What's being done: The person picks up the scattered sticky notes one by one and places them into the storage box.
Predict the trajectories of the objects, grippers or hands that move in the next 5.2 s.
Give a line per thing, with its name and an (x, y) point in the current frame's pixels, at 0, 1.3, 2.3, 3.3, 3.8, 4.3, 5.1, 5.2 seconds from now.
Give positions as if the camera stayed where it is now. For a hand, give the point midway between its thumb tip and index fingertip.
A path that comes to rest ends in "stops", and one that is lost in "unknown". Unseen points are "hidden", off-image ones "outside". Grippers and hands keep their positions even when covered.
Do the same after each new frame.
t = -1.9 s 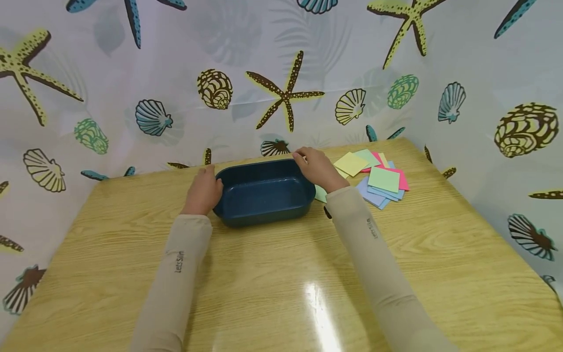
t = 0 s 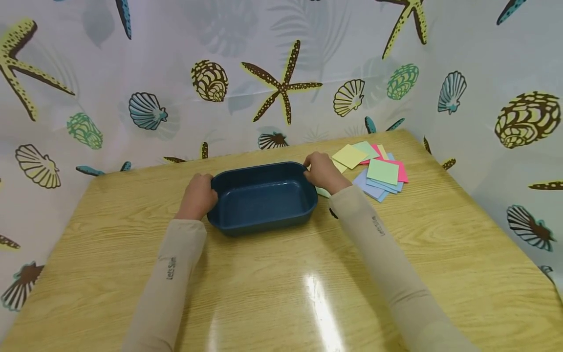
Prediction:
dark blue storage box: (262, 198) (265, 211) stops
right hand: (304, 170) (310, 181) (322, 176) (371, 167) stops

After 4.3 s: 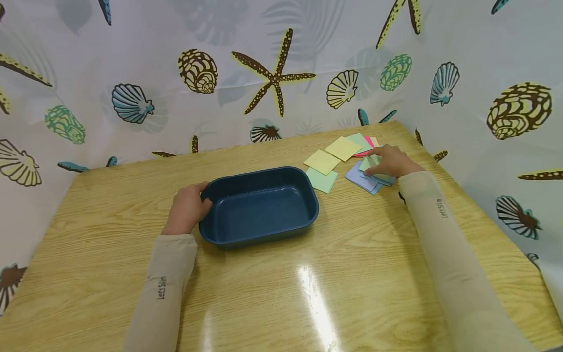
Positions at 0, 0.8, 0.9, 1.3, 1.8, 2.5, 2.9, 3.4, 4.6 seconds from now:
light green sticky note pad: (373, 163) (372, 164) (371, 163) (360, 156) (346, 153) (314, 158) (292, 166) (270, 176) (234, 214)
right hand: (363, 165) (363, 163) (362, 163) (352, 159) (337, 155) (309, 161) (287, 170) (266, 180) (234, 216)

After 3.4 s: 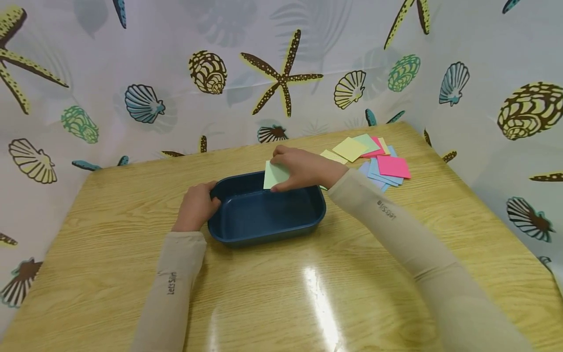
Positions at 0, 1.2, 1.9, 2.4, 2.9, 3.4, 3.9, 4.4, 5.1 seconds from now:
light green sticky note pad: (278, 175) (243, 213) (236, 217) (236, 217) (239, 219) stops
right hand: (273, 180) (242, 215) (236, 217) (235, 218) (234, 219) (235, 219) (235, 208) (271, 166) (321, 149)

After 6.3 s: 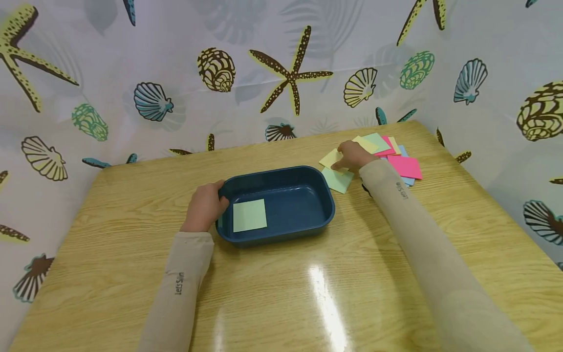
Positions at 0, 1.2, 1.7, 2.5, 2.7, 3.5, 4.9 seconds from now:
yellow sticky note pad: (333, 159) (339, 164) (337, 158) (308, 144) (293, 152) (259, 196) (247, 214)
right hand: (335, 160) (342, 151) (341, 145) (312, 128) (297, 135) (263, 179) (257, 197)

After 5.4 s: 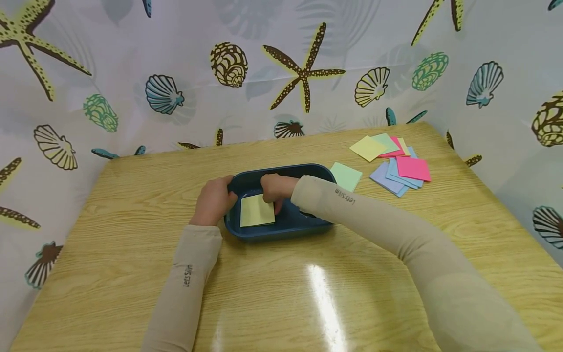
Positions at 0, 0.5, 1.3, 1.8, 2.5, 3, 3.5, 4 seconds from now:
right hand: (268, 196) (268, 196) (266, 198) (263, 196) (284, 159) (335, 158) (342, 176) (340, 174)

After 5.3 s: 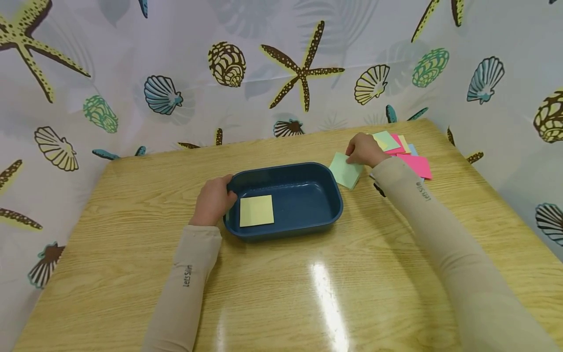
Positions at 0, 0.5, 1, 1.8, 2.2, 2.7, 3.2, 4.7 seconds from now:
light green sticky note pad: (346, 169) (349, 168) (352, 166) (328, 128) (293, 147) (268, 176) (257, 201) (252, 209)
right hand: (346, 160) (350, 158) (353, 153) (338, 125) (303, 136) (279, 164) (267, 187) (263, 196)

